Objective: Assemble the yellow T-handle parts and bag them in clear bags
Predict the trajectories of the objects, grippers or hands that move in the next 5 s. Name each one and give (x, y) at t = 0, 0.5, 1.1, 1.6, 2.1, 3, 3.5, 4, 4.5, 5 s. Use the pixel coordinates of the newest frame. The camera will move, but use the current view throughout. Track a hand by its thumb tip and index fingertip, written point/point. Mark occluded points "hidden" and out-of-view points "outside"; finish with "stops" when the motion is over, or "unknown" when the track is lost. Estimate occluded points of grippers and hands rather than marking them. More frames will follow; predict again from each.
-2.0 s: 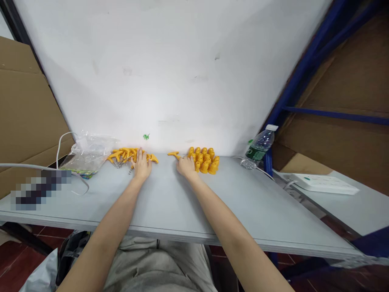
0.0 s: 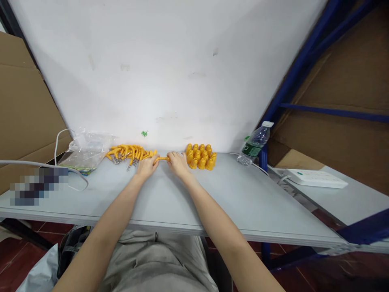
yellow flared plastic sleeve: (167, 159) (167, 160) (167, 160) (166, 161) (166, 161) (169, 160) (196, 143) (220, 164) (217, 162) (218, 166)
left hand: (158, 161)/(158, 156) (157, 161)/(158, 156) (155, 160)/(157, 155) (153, 159)/(156, 155) (152, 159)/(155, 155) (151, 160)/(148, 152) (151, 160)/(151, 153) (152, 161)/(150, 154) (150, 159)/(150, 154) (148, 159)/(152, 158)
right hand: (169, 160)/(166, 158) (168, 161)/(165, 158) (168, 161)/(165, 159) (166, 163)/(164, 160) (167, 163)/(165, 161) (170, 161)/(167, 158) (193, 143)/(194, 140) (220, 165)/(220, 161) (218, 158)/(218, 152) (193, 163)/(189, 160)

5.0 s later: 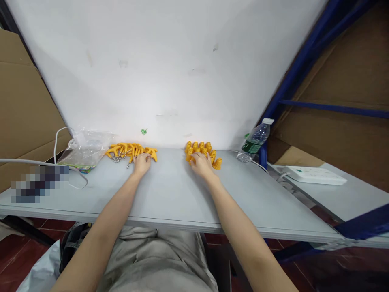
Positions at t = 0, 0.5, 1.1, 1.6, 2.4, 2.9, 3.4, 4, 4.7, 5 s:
yellow T-handle corkscrew: hidden hidden (141, 154) (141, 151) (149, 150) (152, 152) (155, 154) stops
yellow flared plastic sleeve: (192, 161) (188, 164) (184, 164) (174, 161) (171, 160) (171, 158) stops
left hand: (148, 157)/(152, 156) (148, 162)/(152, 156) (147, 159)/(152, 157) (145, 149)/(141, 148) (151, 149)/(149, 148) (156, 151)/(154, 151) (156, 157)/(153, 149) (158, 161)/(157, 155) stops
right hand: (193, 160)/(188, 157) (189, 162)/(182, 160) (184, 162)/(179, 159) (175, 160)/(170, 156) (172, 163)/(168, 158) (171, 161)/(168, 154) (171, 160)/(169, 151) (172, 158)/(171, 152) (172, 157)/(173, 155) (174, 151)/(177, 161)

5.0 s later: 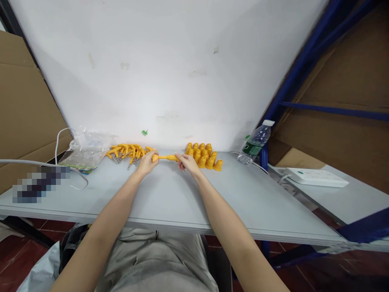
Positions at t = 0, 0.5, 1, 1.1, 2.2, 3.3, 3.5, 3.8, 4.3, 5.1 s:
yellow T-handle corkscrew: (157, 157) (157, 157) (156, 157) (156, 157) (156, 158) (175, 151) (177, 150) (181, 149) stops
yellow flared plastic sleeve: (173, 157) (173, 156) (171, 157) (171, 156) (171, 157) (179, 157) (180, 156) (184, 154) hidden hidden
left hand: (158, 160)/(159, 156) (157, 159)/(158, 155) (157, 160)/(158, 156) (159, 161)/(158, 156) (160, 159)/(158, 156) (156, 161)/(158, 155) (156, 162)/(159, 156) (157, 162)/(159, 157) (156, 162)/(158, 158) (147, 158)/(149, 159)
right hand: (174, 152)/(178, 162) (177, 150)/(175, 159) (174, 153)/(176, 160) (174, 152)/(176, 160) (174, 154)/(174, 155) (178, 159)/(174, 156) (179, 158)/(176, 155) (183, 157)/(180, 153) (183, 158)/(183, 152) (181, 161)/(179, 157)

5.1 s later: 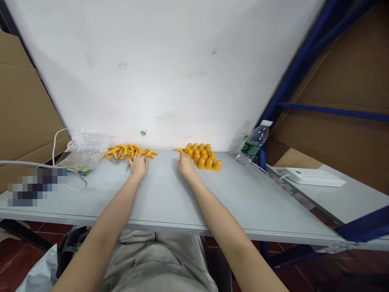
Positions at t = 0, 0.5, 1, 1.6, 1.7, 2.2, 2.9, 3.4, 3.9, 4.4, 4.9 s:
yellow T-handle corkscrew: (140, 154) (147, 162) (153, 169) (153, 165) (153, 165) (154, 165) (154, 160) stops
yellow flared plastic sleeve: (184, 161) (173, 161) (173, 161) (177, 161) (177, 162) (175, 160) (171, 159) stops
left hand: (146, 158)/(148, 159) (146, 151)/(147, 153) (153, 163)/(154, 162) (151, 168)/(153, 166) (151, 167)/(153, 165) (152, 167)/(154, 164) (154, 162)/(156, 157) (155, 162)/(158, 158) (156, 161)/(158, 158) stops
right hand: (180, 161)/(178, 158) (167, 165)/(173, 165) (168, 166)/(173, 166) (182, 164)/(178, 159) (183, 164)/(177, 160) (180, 163)/(176, 159) (174, 163)/(171, 154) (174, 159)/(172, 156) (174, 153)/(176, 162) (174, 157)/(173, 158) (174, 154)/(176, 161)

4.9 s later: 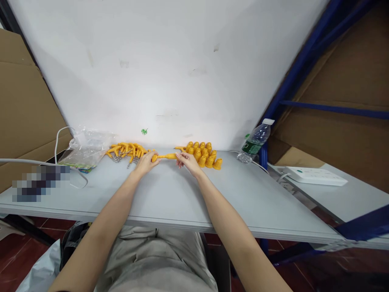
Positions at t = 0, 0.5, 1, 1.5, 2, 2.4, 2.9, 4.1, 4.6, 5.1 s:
yellow T-handle corkscrew: (156, 157) (155, 157) (156, 157) (156, 157) (156, 156) (156, 155) (174, 147) (182, 148) stops
yellow flared plastic sleeve: (171, 157) (171, 155) (171, 157) (171, 156) (171, 156) (171, 157) (178, 155) (184, 154) stops
left hand: (159, 159)/(158, 156) (158, 159)/(157, 157) (159, 159)/(158, 156) (159, 159)/(158, 156) (160, 159)/(158, 155) (157, 157)/(157, 149) (153, 157)/(155, 151) (155, 160)/(158, 156) (149, 158)/(152, 155) (145, 161)/(147, 155)
right hand: (175, 152)/(177, 160) (173, 157)/(173, 154) (174, 155)/(174, 157) (173, 151)/(176, 159) (174, 150)/(175, 156) (174, 154)/(175, 155) (177, 157)/(175, 152) (181, 156)/(181, 150) (198, 152)/(198, 146) (191, 156)/(191, 153)

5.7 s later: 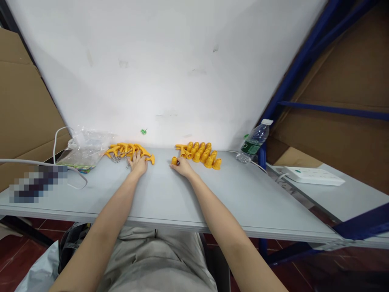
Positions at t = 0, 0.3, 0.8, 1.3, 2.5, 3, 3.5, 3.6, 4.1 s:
yellow T-handle corkscrew: hidden (141, 153) (142, 153) (138, 147) (150, 152) (153, 157) (156, 158) stops
left hand: (146, 161)/(148, 160) (148, 159)/(150, 158) (149, 160)/(151, 160) (141, 145)/(139, 146) (154, 151)/(151, 151) (154, 155)/(154, 151) (159, 160)/(159, 154) (157, 160)/(159, 155) (156, 158)/(158, 154)
right hand: (171, 165)/(175, 165) (171, 165)/(174, 165) (171, 165)/(173, 166) (174, 163)/(172, 158) (171, 162)/(169, 157) (172, 161)/(171, 153) (173, 157)/(173, 158) (173, 157)/(174, 160) (174, 154)/(173, 157)

